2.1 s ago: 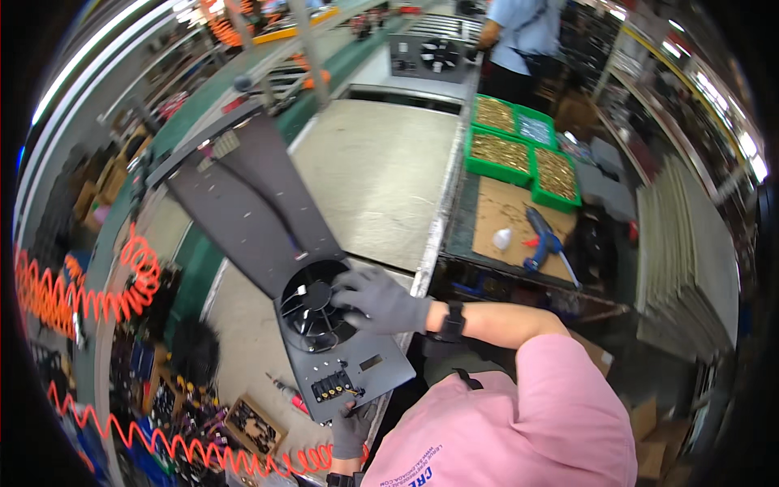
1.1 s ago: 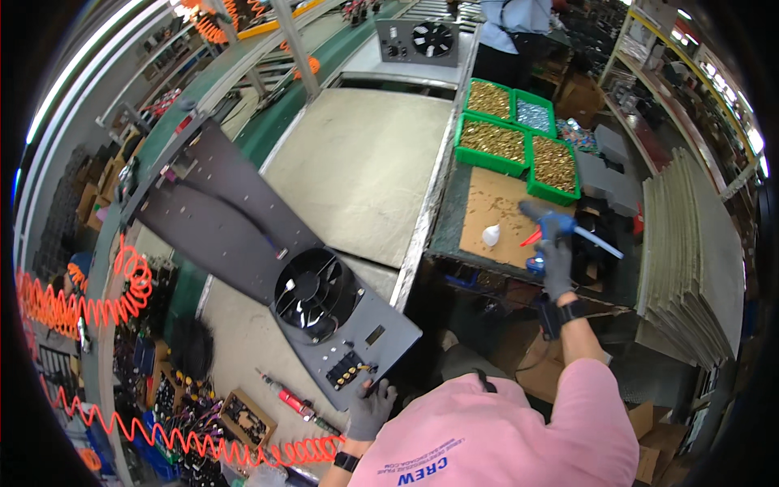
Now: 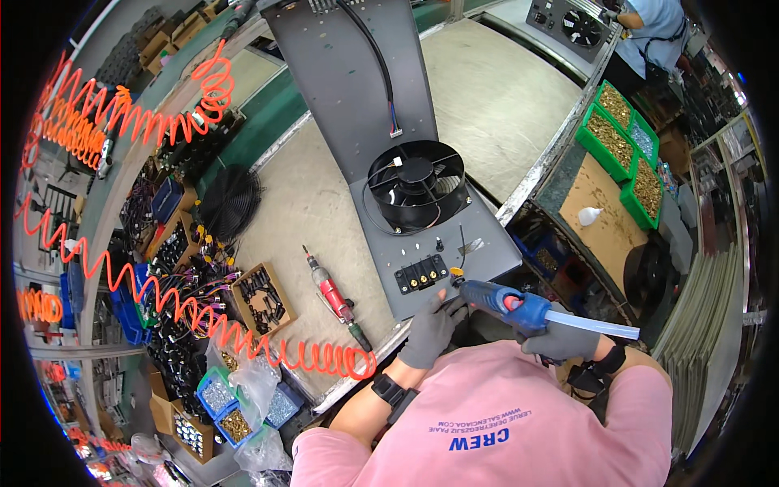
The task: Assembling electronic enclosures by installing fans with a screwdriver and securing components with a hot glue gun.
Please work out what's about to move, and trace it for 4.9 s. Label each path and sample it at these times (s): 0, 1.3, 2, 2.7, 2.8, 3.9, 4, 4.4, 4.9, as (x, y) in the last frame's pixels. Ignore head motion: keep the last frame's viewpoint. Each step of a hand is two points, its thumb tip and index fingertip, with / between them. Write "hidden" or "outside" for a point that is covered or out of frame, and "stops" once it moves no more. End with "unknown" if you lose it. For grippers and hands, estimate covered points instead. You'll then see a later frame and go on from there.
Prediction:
grey enclosure with fan installed: (399, 152) (401, 154) (413, 170) (405, 170) (406, 168) (399, 165) stops
blue hot glue gun: (514, 307) (517, 269) (434, 245) (464, 254) (470, 255) (500, 310) (501, 312) (501, 315) (529, 306)
left hand: (440, 291)/(457, 284) (436, 311)/(444, 301) (424, 333)/(429, 329) (424, 334)/(428, 328) (423, 334)/(427, 329) (409, 323)/(416, 315) stops
right hand: (525, 346)/(524, 337) (540, 310)/(522, 289) (478, 271)/(479, 278) (495, 282)/(493, 286) (498, 287)/(495, 289) (502, 351)/(496, 341) (502, 353)/(496, 343) (503, 354)/(498, 347) (534, 350)/(513, 331)

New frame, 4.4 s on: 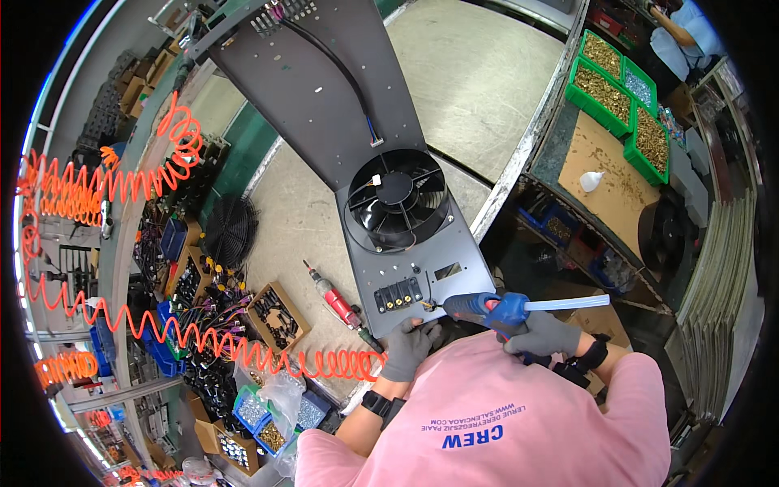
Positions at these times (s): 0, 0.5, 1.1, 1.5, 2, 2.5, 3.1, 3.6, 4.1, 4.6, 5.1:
grey enclosure with fan installed: (381, 161) (382, 161) (376, 164) (372, 167) (373, 164) (378, 166) (383, 166) (375, 166) (368, 152) (373, 140) (416, 123)
blue hot glue gun: (497, 310) (522, 301) (635, 201) (619, 189) stops
small white squeeze bottle: (589, 181) (589, 181) (589, 181) (589, 181) (510, 218) (444, 275) (444, 276) (514, 192) (597, 171) stops
left hand: (416, 320)/(423, 311) (414, 321)/(420, 313) (409, 324)/(414, 315) (405, 327)/(408, 321) (411, 325)/(415, 317) (419, 323)/(422, 315) (423, 321)/(425, 319) (418, 326)/(416, 314) (366, 311)/(353, 291) (279, 242)/(284, 243) (292, 102)/(297, 111)
right hand: (507, 347)/(503, 338) (536, 342)/(515, 323) (630, 204)/(619, 201) (598, 198)/(608, 200) (504, 228)/(504, 211) (451, 285)/(451, 271) (452, 282)/(458, 272) (516, 197)/(517, 189) (585, 184)/(595, 183) (477, 195)/(483, 170) (463, 212)/(470, 182)

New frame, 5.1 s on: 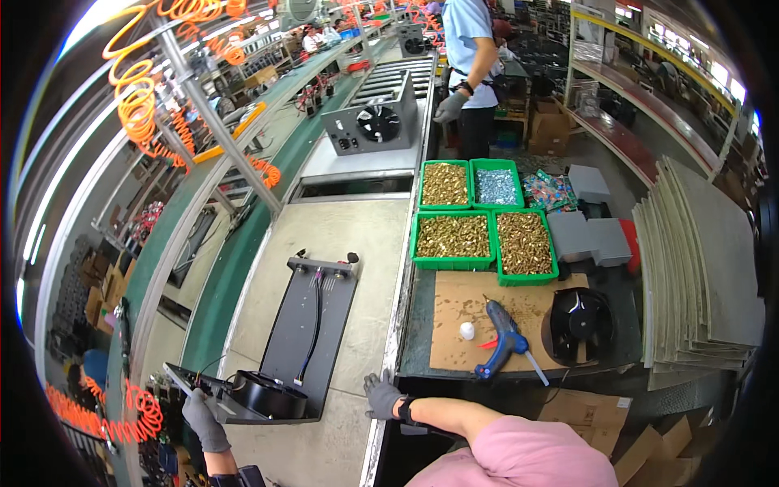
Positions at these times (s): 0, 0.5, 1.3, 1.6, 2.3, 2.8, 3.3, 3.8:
grey enclosure with fan installed: (290, 371) (303, 313) (303, 313) hidden hidden hidden hidden hidden
left hand: (196, 391)/(202, 397) (266, 379)/(270, 367) outside outside unknown
right hand: (368, 413)/(367, 385) (371, 413)/(366, 387) outside outside unknown

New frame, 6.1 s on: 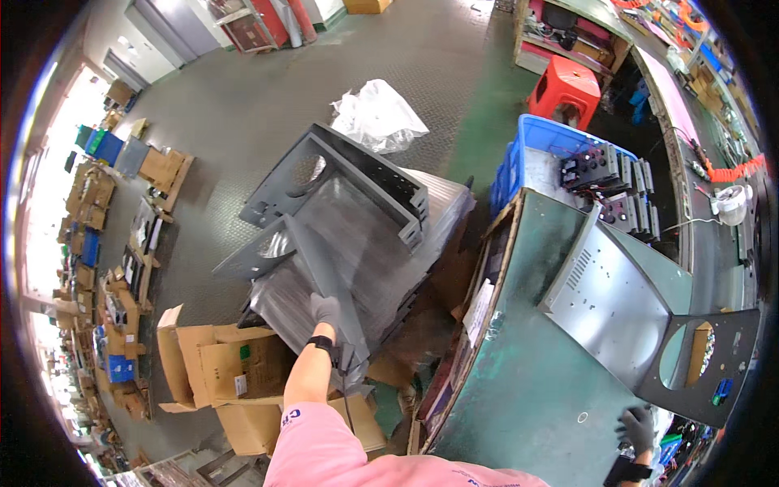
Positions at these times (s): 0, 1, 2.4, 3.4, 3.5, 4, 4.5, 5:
bare grey metal chassis: (310, 262) (524, 416) (622, 326) stops
bare grey metal chassis: (347, 170) (347, 170) (375, 166) (349, 269) (344, 281) (349, 285) (371, 289) (377, 285)
bare grey metal chassis: (365, 156) (365, 156) (393, 159) (363, 275) (362, 286) (384, 303) (397, 308) (405, 332)
left hand: (329, 294)/(320, 291) (390, 432)/(394, 429) (421, 210)/(413, 206) (331, 381)/(341, 374) (327, 377)/(350, 364) (334, 377)/(351, 364) (335, 357)/(347, 349) (319, 364)/(334, 355)
right hand: (622, 415)/(621, 414) (628, 409)/(661, 344) (552, 414)/(558, 396) (373, 238)/(384, 199) (362, 231)/(371, 192) (403, 222)/(406, 210) (393, 217)/(388, 205) (415, 210)/(411, 186)

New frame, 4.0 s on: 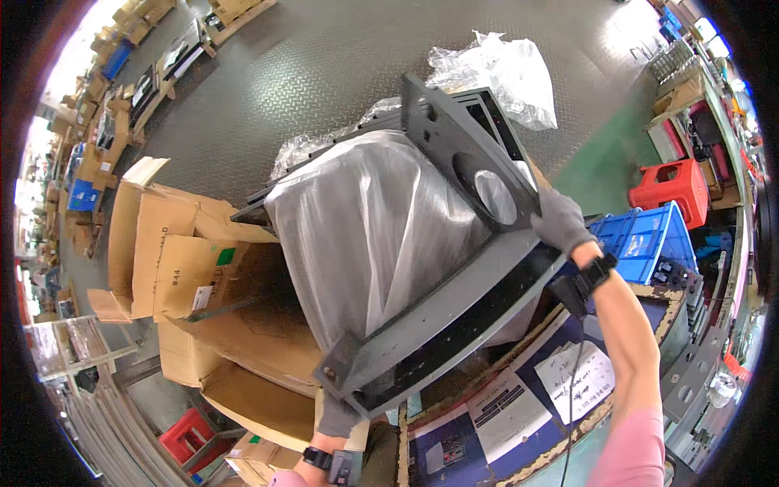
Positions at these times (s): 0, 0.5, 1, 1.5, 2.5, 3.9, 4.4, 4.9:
bare grey metal chassis: (469, 286) (471, 301) (512, 308) (556, 449) (526, 436) outside outside outside
bare grey metal chassis: (487, 326) (502, 341) (547, 416) outside outside outside stops
left hand: (326, 366)/(354, 353) (341, 342)/(356, 329) (325, 360)/(346, 345) (269, 387)/(296, 374) outside/(482, 477) outside outside outside
right hand: (534, 214)/(541, 200) (538, 205)/(538, 183) (664, 273)/(667, 233) unknown

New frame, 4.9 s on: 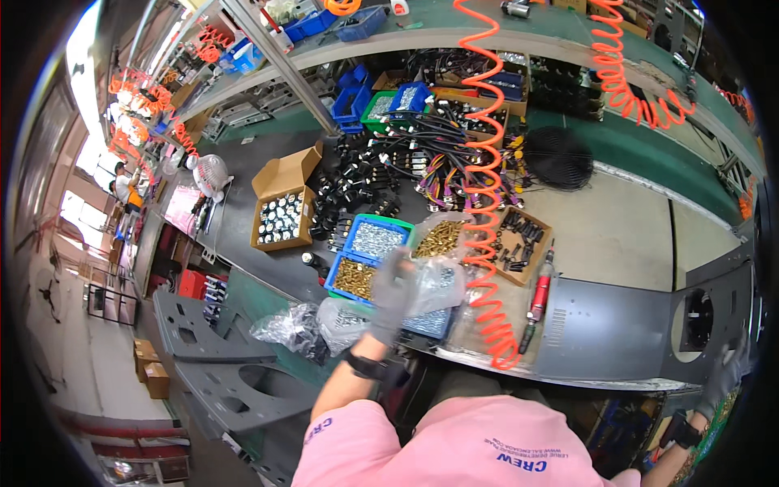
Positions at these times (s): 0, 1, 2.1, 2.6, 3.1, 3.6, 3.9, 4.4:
bare grey metal chassis: (625, 357) (639, 325) stops
red and black rotary switch: hidden (334, 306) (611, 320) (612, 332) (606, 339) (649, 376) (652, 403) (615, 355)
black switch knob cap: hidden hidden (575, 324) (576, 318) (576, 312) (604, 316) (597, 314) (586, 312)
left hand: (411, 269)/(410, 253) (336, 312)/(339, 289) (568, 321)/(569, 305) (572, 338)/(571, 311) (577, 313)/(572, 304) (600, 324)/(593, 326) (611, 336)/(603, 335) (584, 344)/(585, 335)

